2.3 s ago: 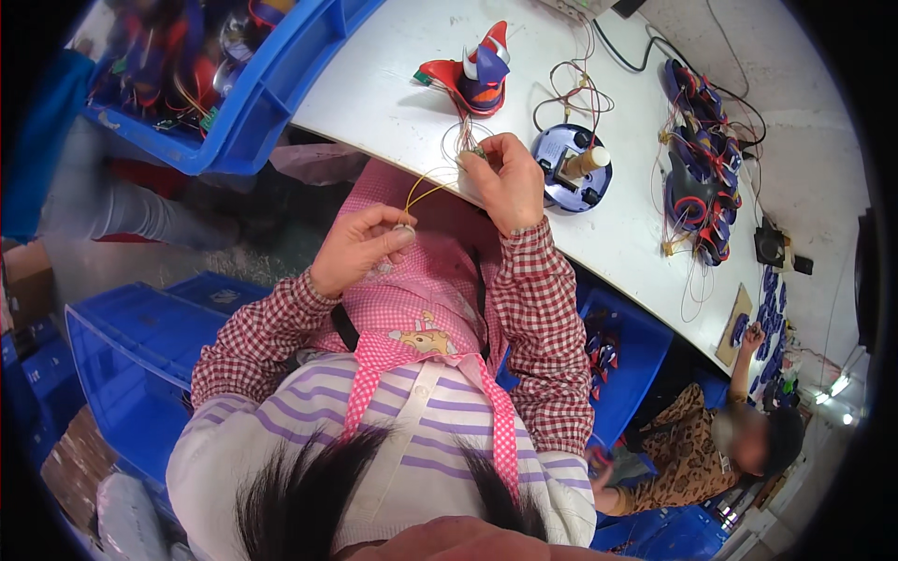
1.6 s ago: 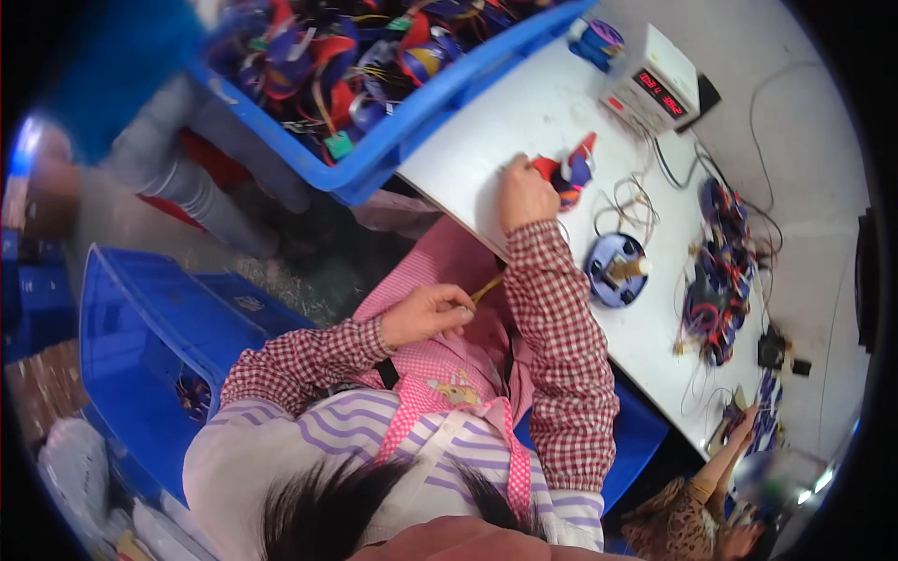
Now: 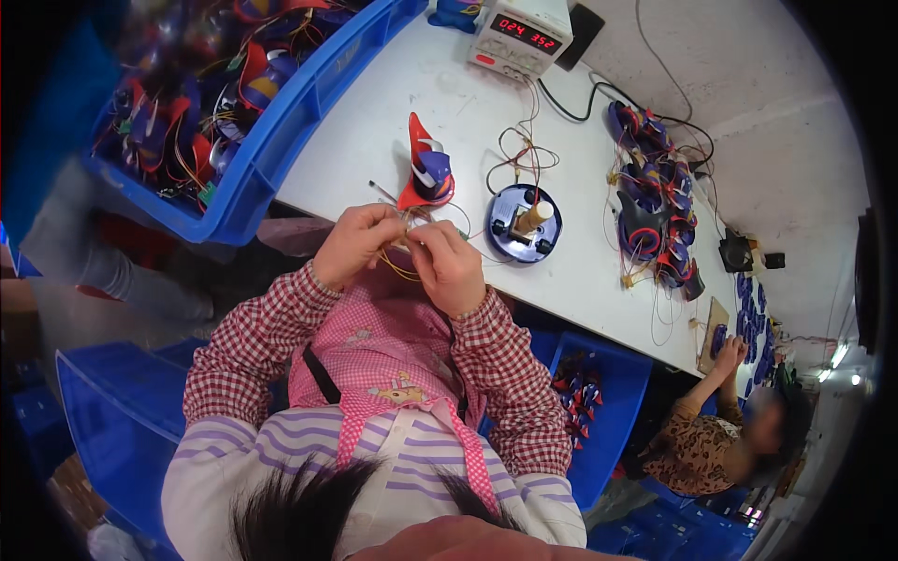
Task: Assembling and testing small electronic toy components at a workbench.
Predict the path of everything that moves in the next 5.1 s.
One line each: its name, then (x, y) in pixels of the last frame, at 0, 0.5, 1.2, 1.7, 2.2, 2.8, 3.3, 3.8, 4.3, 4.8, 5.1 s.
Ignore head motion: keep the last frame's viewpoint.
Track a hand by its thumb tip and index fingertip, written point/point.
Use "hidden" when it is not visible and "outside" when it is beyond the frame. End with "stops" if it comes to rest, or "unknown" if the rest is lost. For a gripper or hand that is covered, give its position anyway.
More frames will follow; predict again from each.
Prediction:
purple toy head with red collar: (428, 171) (428, 171) (428, 171) (428, 171) (428, 171) (428, 171) (463, 106) (463, 84) (532, 198) (482, 228) outside
round blue toy base: (523, 224) (523, 224) (523, 224) (523, 224) (522, 214) (517, 223) (498, 222) (536, 216) (508, 228) (520, 234) outside
wired test probe with wooden handle: (530, 219) (530, 219) (530, 219) (534, 210) (537, 203) (598, 187) (583, 188) stops
wire harness with circuit board and speaker: (404, 236) (410, 234) (410, 233) (456, 184) (456, 184) (456, 184) (456, 184) (458, 161) (495, 250) (482, 290) hidden
left hand: (400, 224)/(398, 235) (407, 217)/(407, 227) (407, 208)/(408, 220) (395, 131)/(391, 118) (518, 247)/(516, 174) (498, 222)/(480, 170) (471, 139)/(430, 101) (476, 104)/(456, 99) (508, 207)/(496, 193) (509, 229)/(514, 178) outside
right hand: (417, 246)/(413, 234) (420, 239)/(417, 229) (418, 234)/(419, 222) (496, 238)/(521, 217) (518, 204)/(531, 198) (594, 177)/(601, 179) (519, 177)/(525, 170) (472, 164)/(477, 152) (539, 223)/(550, 209) (562, 214)/(584, 169) (494, 202)/(505, 155)

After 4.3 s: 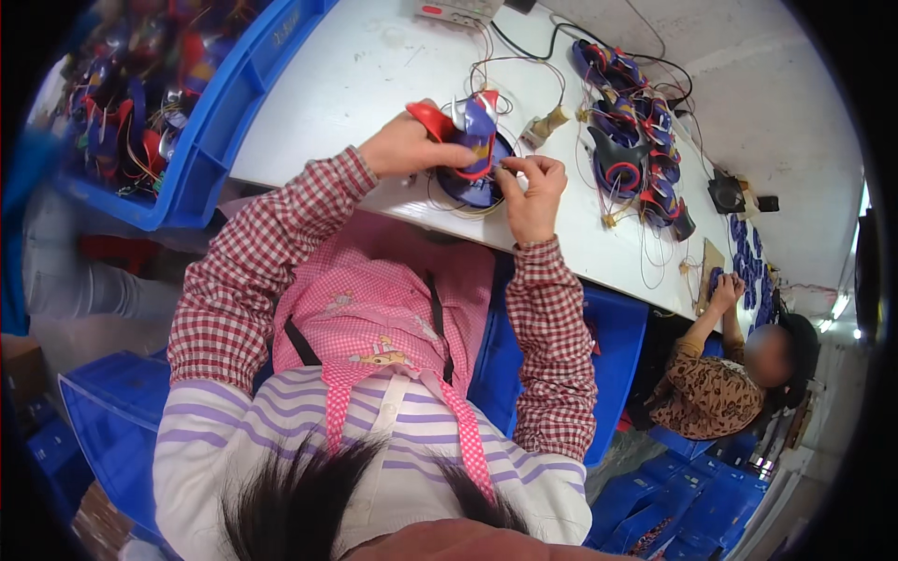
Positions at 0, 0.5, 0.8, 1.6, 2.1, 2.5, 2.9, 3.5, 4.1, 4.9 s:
purple toy head with red collar: (470, 132) (456, 117) hidden outside hidden hidden hidden hidden hidden hidden
round blue toy base: (474, 180) (471, 177) outside hidden hidden hidden hidden hidden hidden hidden
wire harness with circuit board and speaker: (457, 202) (419, 234) hidden hidden hidden hidden hidden hidden hidden hidden
purple toy head with red collar: (619, 163) (619, 163) (619, 163) (619, 163) (619, 163) (624, 166) (619, 164) (614, 175) (424, 113) (237, 127)
round blue toy base: hidden hidden hidden hidden (641, 194) (641, 194) (618, 188) (677, 208) (607, 188) (513, 181)
wire harness with circuit board and speaker: hidden hidden hidden hidden (634, 226) (634, 226) (634, 226) (570, 200) (505, 179) (378, 201)
left hand: (467, 156)/(456, 144) (457, 172)/(460, 120) unknown
right hand: (508, 172)/(517, 156) (517, 152)/(538, 103) (437, 146)/(442, 95) (421, 203)/(420, 193) (520, 215)/(521, 199) (652, 179)/(651, 177) (620, 170)/(624, 173) (674, 217)/(671, 212) (619, 201)/(616, 202) (542, 182)/(534, 181)

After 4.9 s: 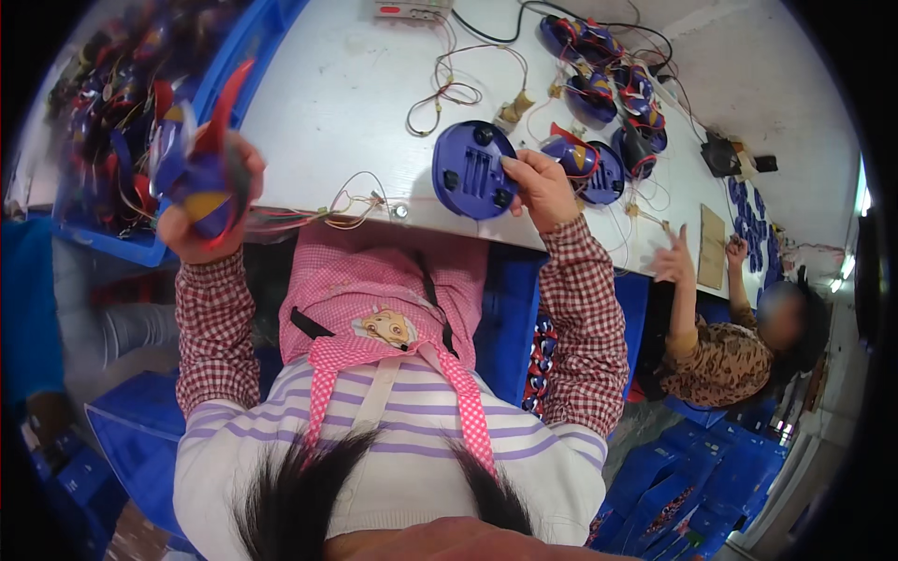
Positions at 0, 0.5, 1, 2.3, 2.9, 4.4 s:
wired test probe with wooden handle: (514, 111) (514, 111) (525, 104) (469, 143) stops
purple toy head with red collar: (201, 175) (337, 89) (324, 96) stops
round blue toy base: (474, 170) (458, 151) (460, 151) (457, 157) (464, 154) (464, 154)
wire harness with circuit board and speaker: (344, 210) (367, 183) (367, 183) (367, 183) (373, 191) (350, 201)
left hand: (198, 202)/(217, 120) (343, 101)/(336, 91) (338, 134)/(325, 108) (434, 132)/(428, 123) (396, 228)/(396, 214) (353, 206)/(352, 177)
right hand: (510, 164)/(503, 164) (499, 139)/(514, 138) (521, 98)/(528, 95) (458, 150)/(469, 133) (413, 199)/(402, 189) (390, 205)/(385, 192)

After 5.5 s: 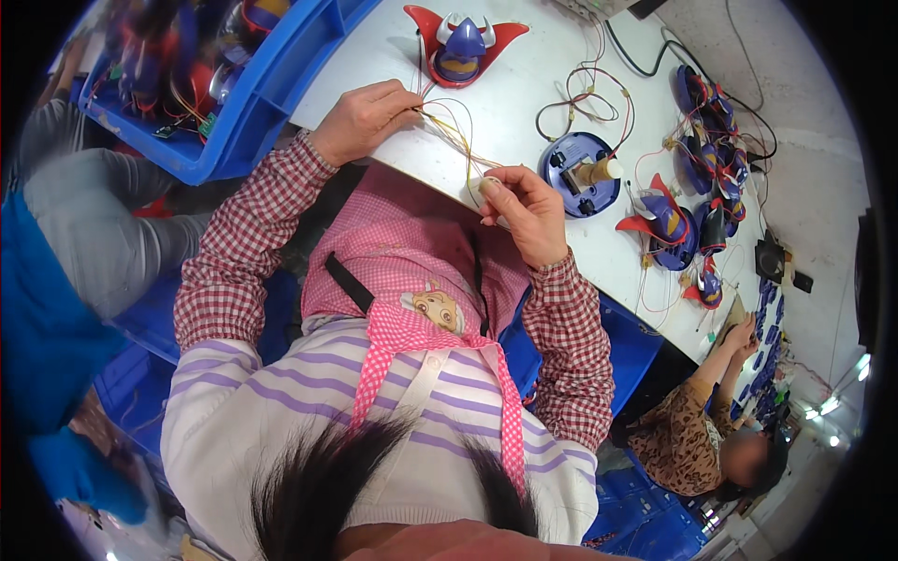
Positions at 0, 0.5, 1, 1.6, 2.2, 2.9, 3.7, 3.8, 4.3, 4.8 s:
wired test probe with wooden handle: (592, 173) (592, 173) (592, 173) (592, 173) (592, 173) (592, 173) (592, 173) (592, 173) (597, 169) (640, 146)
wire harness with circuit board and speaker: (455, 140) (455, 159) (456, 160) (445, 156) (455, 156) (462, 151) (465, 141) (466, 123) (442, 132) (442, 132)
left hand: (416, 112)/(421, 103) (436, 215)/(449, 199) (436, 199)/(441, 192) (476, 179)/(477, 189) (487, 175)/(484, 186) (484, 171)/(481, 182) (482, 164)/(475, 165) (478, 163)/(463, 144) (564, 213)/(578, 141) (501, 102)/(448, 28)
right hand: (489, 186)/(485, 176) (430, 215)/(432, 193) (499, 187)/(496, 163) (489, 193)/(489, 179) (497, 197)/(498, 183) (498, 196)/(497, 187) (501, 188)/(505, 176) (524, 201)/(534, 188) (577, 167)/(594, 157) (634, 135)/(644, 136)

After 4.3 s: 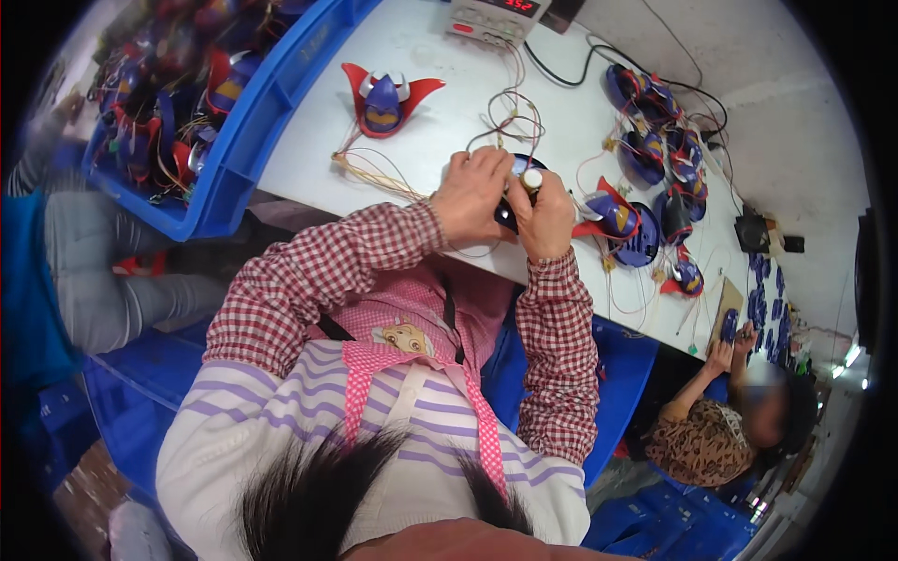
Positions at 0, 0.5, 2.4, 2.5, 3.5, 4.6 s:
wired test probe with wooden handle: (529, 182) (574, 152) hidden hidden (560, 150) (560, 150)
purple toy head with red collar: (383, 102) (383, 102) (407, 139) (362, 117) (101, 130) hidden
round blue toy base: (514, 194) (516, 201) (410, 96) (376, 71) hidden hidden
left hand: (514, 233)/(512, 162) (424, 143)/(369, 88) (409, 220)/(381, 121) (363, 210)/(327, 105) (94, 140)/(93, 145) (92, 129)/(95, 123)
right hand: (512, 186)/(527, 173) (567, 142)/(580, 141) (487, 120)/(490, 80) (464, 110)/(466, 64) (367, 198)/(371, 189) (424, 250)/(428, 246)

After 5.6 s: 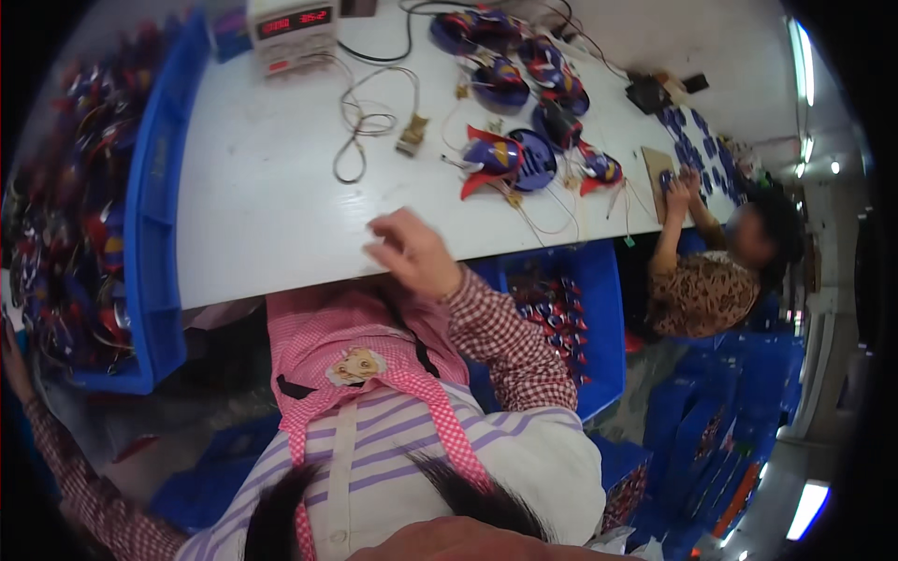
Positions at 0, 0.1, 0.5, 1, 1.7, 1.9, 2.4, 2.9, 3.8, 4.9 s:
wired test probe with wooden handle: (411, 135) (411, 135) (411, 135) (411, 135) (411, 135) (411, 135) (427, 170) (413, 190) (406, 202) (406, 202)
purple toy head with red collar: (491, 157) (491, 157) (497, 159) (462, 228) (264, 157) (256, 167) stops
round blue toy base: (530, 160) (530, 160) (513, 163) (608, 196) (409, 182) (411, 184) (405, 187) (404, 186) (402, 201) (402, 201)
wire harness with circuit board and speaker: (515, 201) (515, 201) (515, 201) (496, 259) (275, 224) (275, 224) (275, 224) (275, 224) (278, 227) (288, 243)
right hand: (371, 252)/(370, 236) (468, 207)/(472, 192) (530, 148)/(543, 142) (622, 179)/(614, 168) (435, 162)/(447, 158) (427, 127)/(443, 100) (426, 177)/(426, 158) (413, 201)/(407, 183) (293, 231)/(282, 206) (312, 310)/(296, 305)

